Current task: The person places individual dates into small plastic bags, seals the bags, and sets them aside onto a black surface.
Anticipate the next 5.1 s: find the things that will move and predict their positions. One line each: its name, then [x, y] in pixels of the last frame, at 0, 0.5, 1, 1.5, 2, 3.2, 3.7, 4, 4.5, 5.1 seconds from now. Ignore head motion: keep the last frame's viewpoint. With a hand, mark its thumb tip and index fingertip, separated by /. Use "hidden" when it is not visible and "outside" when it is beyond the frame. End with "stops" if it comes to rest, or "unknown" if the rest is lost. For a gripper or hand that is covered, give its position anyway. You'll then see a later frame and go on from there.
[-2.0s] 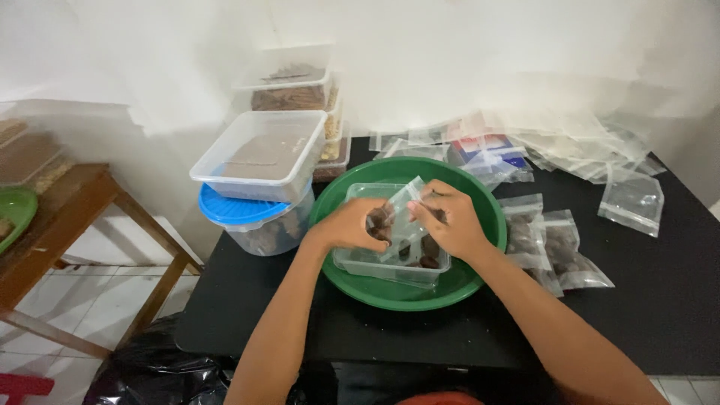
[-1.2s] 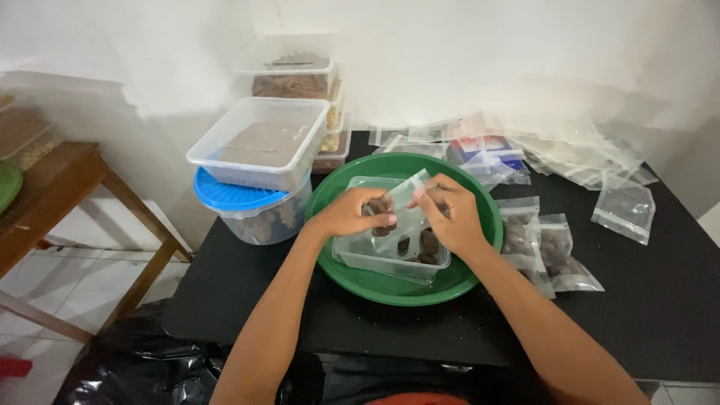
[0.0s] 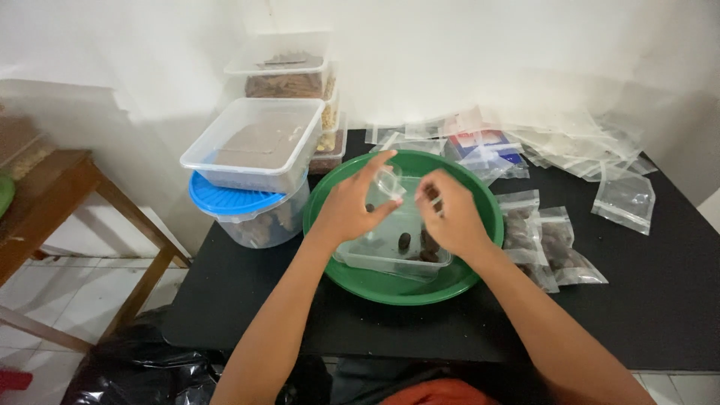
small clear zip bag: [382, 194] [384, 202] [384, 202] [387, 205] [397, 216] [395, 220] [399, 223] stops
dark brown date: [404, 242] [408, 238] [407, 261] hidden hidden hidden hidden hidden hidden hidden
left hand: [401, 207]/[396, 148] [412, 207]/[391, 167] [410, 208]/[390, 169] [410, 221]/[396, 168] [420, 243]/[416, 186] [409, 205]/[415, 182] [418, 236]/[418, 188] [417, 241]/[416, 189] [412, 244]/[413, 190] [401, 200]/[413, 183]
right hand: [418, 194]/[418, 194] [396, 247]/[407, 247] [382, 273]/[413, 280] [399, 219]/[395, 235] [427, 183]/[418, 195] [430, 187]/[436, 188] [442, 192]/[422, 163] [427, 185]/[434, 162] [414, 187]/[428, 188] [438, 179]/[424, 192]

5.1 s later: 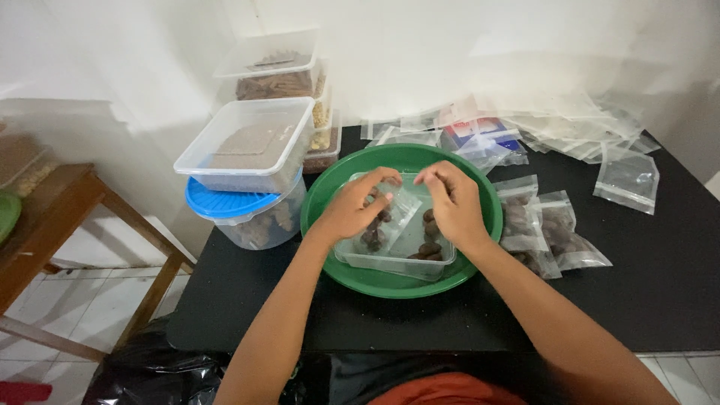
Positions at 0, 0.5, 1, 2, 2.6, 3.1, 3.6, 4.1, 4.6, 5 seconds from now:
small clear zip bag: [387, 220] [390, 218] [388, 217] [394, 217] [394, 216] [394, 198] stops
left hand: [392, 194]/[403, 176] [412, 234]/[405, 181] [410, 230]/[402, 177] [402, 217]/[395, 211] [399, 212]/[395, 212] [395, 189]/[396, 188] [395, 203]/[393, 195] [386, 186]/[387, 179] [393, 189]/[389, 198] [391, 193]/[390, 193]
right hand: [428, 171]/[415, 184] [416, 175]/[408, 157] [412, 177]/[403, 177] [408, 186]/[416, 200] [410, 185]/[415, 177] [409, 188]/[411, 199] [403, 196]/[400, 195] [405, 196]/[402, 200] [407, 192]/[405, 198] [404, 201]/[400, 198]

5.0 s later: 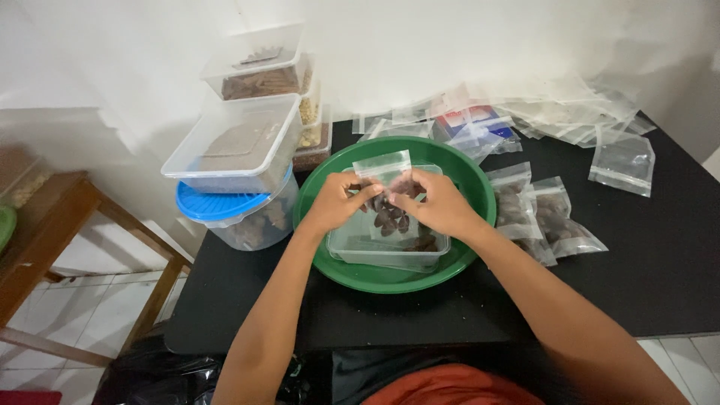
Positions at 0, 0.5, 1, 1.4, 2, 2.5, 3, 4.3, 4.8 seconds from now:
small clear zip bag: [388, 196] [388, 188] [384, 202] [376, 206] [375, 209] [379, 207] [373, 201] stops
handful of dark brown dates: [424, 243] [424, 243] [424, 243] [424, 243] [424, 243] [424, 243] [424, 243] [404, 242] [414, 186]
left hand: [381, 187]/[381, 186] [387, 195]/[384, 185] [392, 218]/[387, 179] [379, 203]/[390, 155] [387, 218]/[389, 160] [396, 222]/[396, 161] [392, 206]/[388, 162] [390, 194]/[377, 165] [392, 212]/[388, 168]
right hand: [394, 194]/[390, 191] [396, 190]/[407, 158] [391, 195]/[386, 157] [387, 194]/[380, 169] [387, 196]/[382, 180] [390, 208]/[395, 202] [413, 199]/[404, 182] [384, 247]/[409, 263] [401, 177]/[404, 187]

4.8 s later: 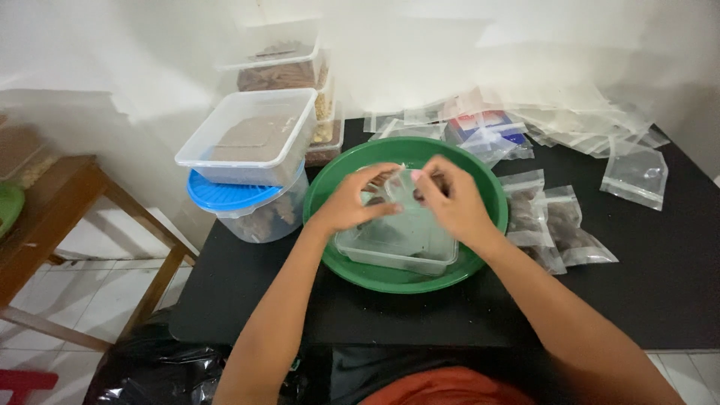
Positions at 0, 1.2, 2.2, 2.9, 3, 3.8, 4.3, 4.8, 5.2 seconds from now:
left hand: [404, 212]/[402, 168] [399, 197]/[388, 164] [412, 227]/[404, 174] [410, 229]/[403, 178] [409, 229]/[405, 178] [387, 171]/[396, 165] [398, 189]/[394, 177] [398, 192]/[395, 183] [390, 188]/[387, 178]
right hand: [415, 178]/[418, 189] [411, 179]/[413, 212] [406, 182]/[399, 173] [396, 200]/[401, 194] [393, 202]/[405, 197] [418, 206]/[407, 187] [403, 190]/[407, 183] [404, 193]/[408, 194] [402, 190]/[404, 194]

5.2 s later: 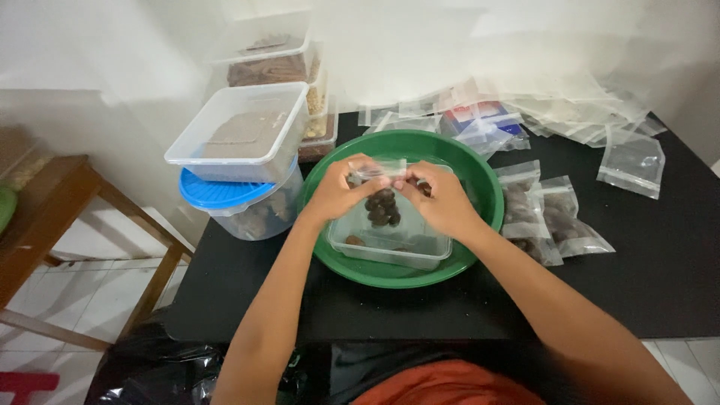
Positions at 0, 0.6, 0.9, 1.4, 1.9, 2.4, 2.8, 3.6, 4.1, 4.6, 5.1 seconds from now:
small clear zip bag: [381, 197] [384, 198] [389, 204] [391, 207] [386, 207] [389, 203] [394, 201] [382, 203] [380, 208] stops
left hand: [385, 182]/[381, 172] [389, 181]/[384, 183] [396, 195]/[392, 180] [398, 204]/[393, 182] [391, 200]/[385, 197] [384, 200]/[386, 182] [389, 190]/[385, 188] [390, 183]/[392, 174] [396, 194]/[395, 176] [394, 189]/[395, 178] [387, 176]/[387, 179]
right hand: [398, 183]/[399, 188] [388, 201]/[395, 193] [383, 203]/[388, 196] [388, 213]/[396, 198] [386, 201]/[385, 192] [394, 192]/[389, 176] [404, 188]/[393, 180] [390, 186]/[395, 163] [400, 184]/[400, 185] [392, 183]/[404, 197] [399, 185]/[407, 193]

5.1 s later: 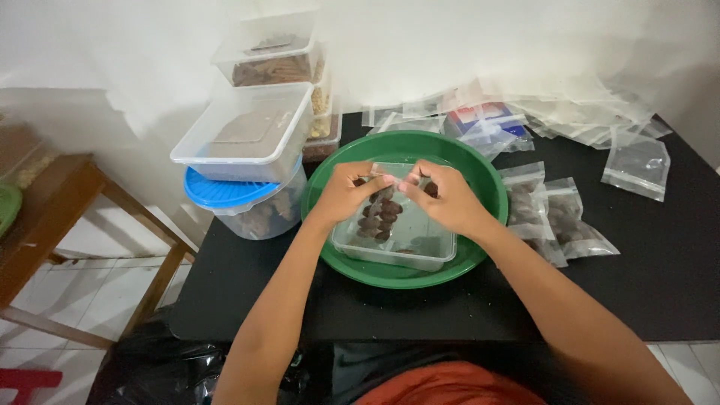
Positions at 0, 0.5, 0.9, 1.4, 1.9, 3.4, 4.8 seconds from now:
small clear zip bag: [380, 208] [385, 206] [396, 207] [396, 205] [398, 202] [400, 214] [388, 183]
left hand: [392, 176]/[392, 178] [388, 171]/[389, 174] [394, 171]/[396, 172] [397, 175]/[398, 176] [380, 169]/[384, 170] [404, 191]/[389, 207] [372, 149]/[356, 188]
right hand: [404, 185]/[412, 193] [408, 181]/[414, 188] [420, 173]/[423, 186] [411, 172]/[412, 180] [413, 170]/[415, 180] [403, 181]/[404, 186] [381, 198]/[416, 211]

